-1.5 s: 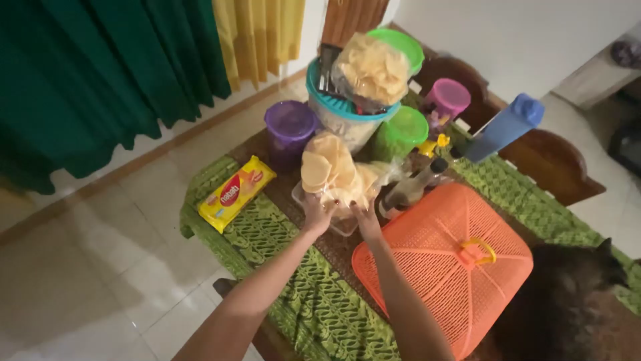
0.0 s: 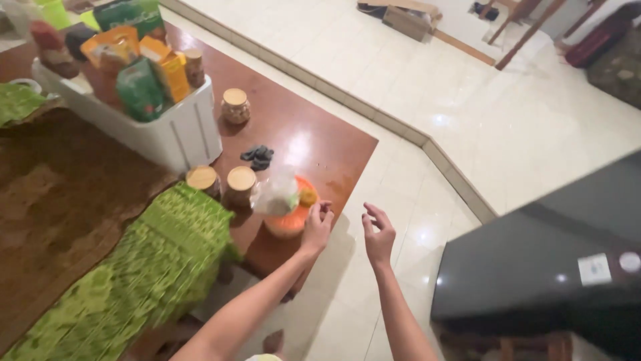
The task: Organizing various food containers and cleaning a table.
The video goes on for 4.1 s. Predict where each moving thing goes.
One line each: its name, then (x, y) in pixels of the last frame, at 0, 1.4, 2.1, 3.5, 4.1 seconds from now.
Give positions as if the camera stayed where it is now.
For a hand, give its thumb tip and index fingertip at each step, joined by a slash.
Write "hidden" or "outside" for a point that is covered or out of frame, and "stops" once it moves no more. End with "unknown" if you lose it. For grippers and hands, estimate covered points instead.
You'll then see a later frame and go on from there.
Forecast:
orange citrus fruit: (307, 198) (341, 133) (426, 18) outside outside
left hand: (330, 211)/(328, 204) (312, 164)/(301, 166) (406, 38)/(397, 45) outside outside
right hand: (366, 214)/(367, 203) (329, 154)/(327, 136) (408, 41)/(414, 25) outside outside

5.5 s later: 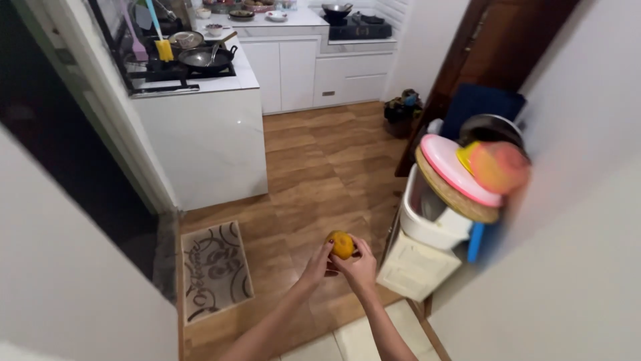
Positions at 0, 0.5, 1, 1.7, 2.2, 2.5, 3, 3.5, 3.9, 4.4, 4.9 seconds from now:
orange citrus fruit: (342, 245) (350, 138) (386, 103) (430, 81) (453, 94) (459, 91) hidden hidden hidden hidden hidden
left hand: (328, 243)/(336, 247) (339, 141)/(347, 150) (379, 105)/(385, 111) (424, 81)/(426, 89) (447, 94)/(448, 98) (452, 95)/(451, 96) (456, 82)/(458, 84) (433, 71)/(436, 75) (394, 72)/(392, 77) (371, 119)/(364, 126) (351, 208)/(339, 220)
right hand: (333, 254)/(348, 235) (343, 131)/(354, 122) (380, 97)/(392, 93) (425, 77)/(436, 76) (448, 93)/(459, 92) (455, 93)/(468, 95) (463, 81)/(473, 79) (435, 61)/(442, 57) (387, 60)/(389, 58) (355, 104)/(350, 103) (311, 184)/(304, 183)

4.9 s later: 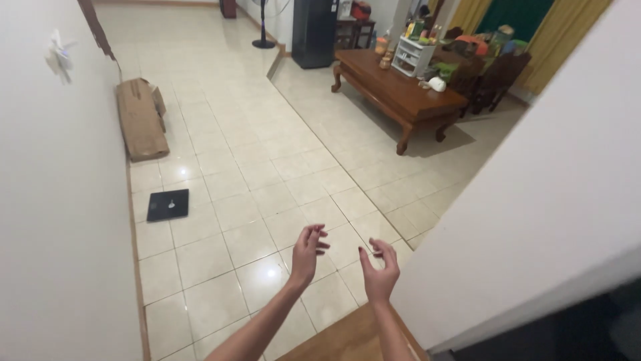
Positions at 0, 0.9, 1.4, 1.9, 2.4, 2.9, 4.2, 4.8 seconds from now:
left hand: (315, 229)/(323, 227) (334, 98)/(339, 102) (349, 62)/(353, 67) (357, 43)/(361, 47) (368, 42)/(370, 44) (368, 36)/(370, 39) (379, 36)/(379, 38) (376, 21)/(379, 23)
right hand: (362, 249)/(371, 241) (362, 104)/(365, 100) (372, 69)/(372, 66) (376, 50)/(376, 46) (382, 48)/(382, 46) (381, 40)/(381, 38) (388, 33)/(393, 33) (384, 29)/(385, 30)

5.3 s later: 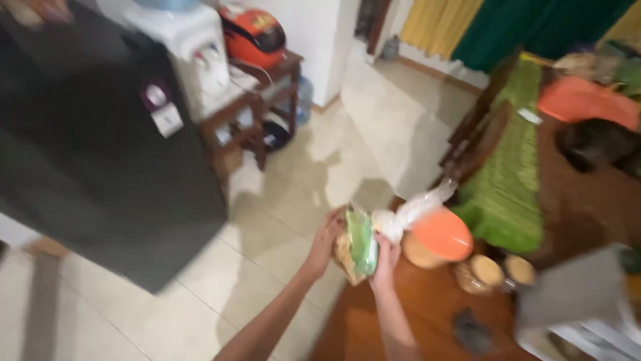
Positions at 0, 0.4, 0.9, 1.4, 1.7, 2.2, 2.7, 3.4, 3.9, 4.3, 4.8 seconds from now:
knotted clear and green snack bags: (366, 239) (336, 178) (409, 102) (462, 56) (494, 53) (527, 31) (559, 17) (609, 53) (612, 39) (620, 31) hidden
left hand: (338, 221)/(344, 209) (313, 155)/(325, 153) (394, 80)/(401, 81) (453, 42)/(459, 45) (487, 39)/(492, 43) (522, 15)/(527, 19) (550, 15)/(554, 20) (587, 59)/(598, 57) (588, 52)/(601, 50) (579, 53)/(588, 54) (492, 43)/(494, 44)
right hand: (380, 235)/(379, 228) (350, 178)/(355, 172) (420, 110)/(422, 109) (472, 60)/(475, 60) (504, 61)/(509, 62) (536, 43)/(540, 45) (563, 23)/(573, 26) (603, 73)/(615, 81) (605, 60)/(614, 65) (580, 45)/(590, 44) (481, 32)/(485, 32)

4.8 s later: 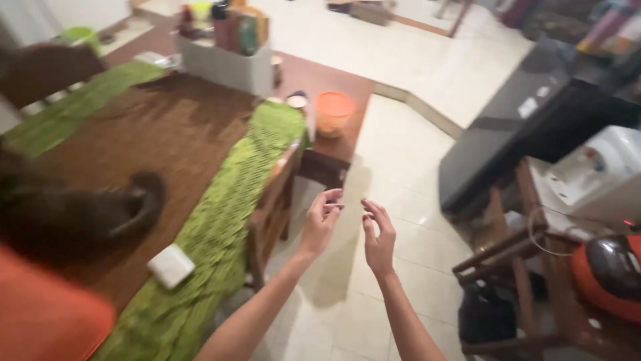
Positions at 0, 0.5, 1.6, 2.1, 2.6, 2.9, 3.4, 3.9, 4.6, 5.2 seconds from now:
plastic container with orange lid: (334, 111) (334, 111) (334, 111) (334, 111) (334, 111) (334, 111) (334, 111) (334, 111) (336, 112) (320, 102)
dark grey cloth: hidden (301, 98) (301, 98) (301, 98) (301, 98) (301, 98) (301, 98) (295, 109) (301, 109) (287, 117)
left hand: (337, 209)/(339, 192) (392, 145)/(395, 137) (459, 30)/(461, 27) (416, 11)/(416, 8) (356, 13)/(351, 11) (336, 26)/(331, 26) (330, 57)/(326, 59) (332, 93)/(329, 97) (345, 118)/(347, 124) (341, 96)/(342, 103)
right hand: (367, 217)/(364, 201) (427, 145)/(427, 133) (479, 39)/(480, 34) (439, 11)/(438, 6) outside (340, 2)/outside (313, 39)/(308, 39) (300, 109)/(294, 111) (299, 105)/(300, 107) (286, 112)/(288, 113)

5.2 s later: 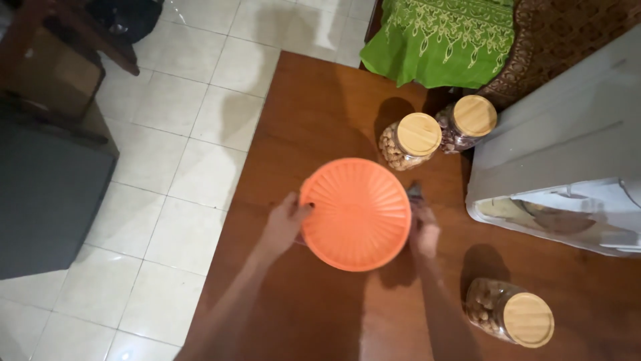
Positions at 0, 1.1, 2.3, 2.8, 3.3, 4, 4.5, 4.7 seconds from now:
plastic container with orange lid: (355, 214) (395, 221) outside outside (523, 283) (518, 271) outside outside
dark grey cloth: (414, 194) (372, 229) hidden outside (504, 348) (553, 312) outside outside
left hand: (308, 206)/(304, 202) (341, 207)/(345, 205) (360, 127)/(402, 125) (429, 209)/(470, 214) (370, 176)/(371, 197) (340, 207)/(387, 181) (415, 221)/(382, 260) (409, 198)/(382, 224)
right hand: (419, 209)/(415, 207) (371, 256)/(362, 233) outside (637, 184)/(604, 146) (517, 303)/(500, 261) (576, 266)/(560, 233) outside (605, 315)/(607, 286)

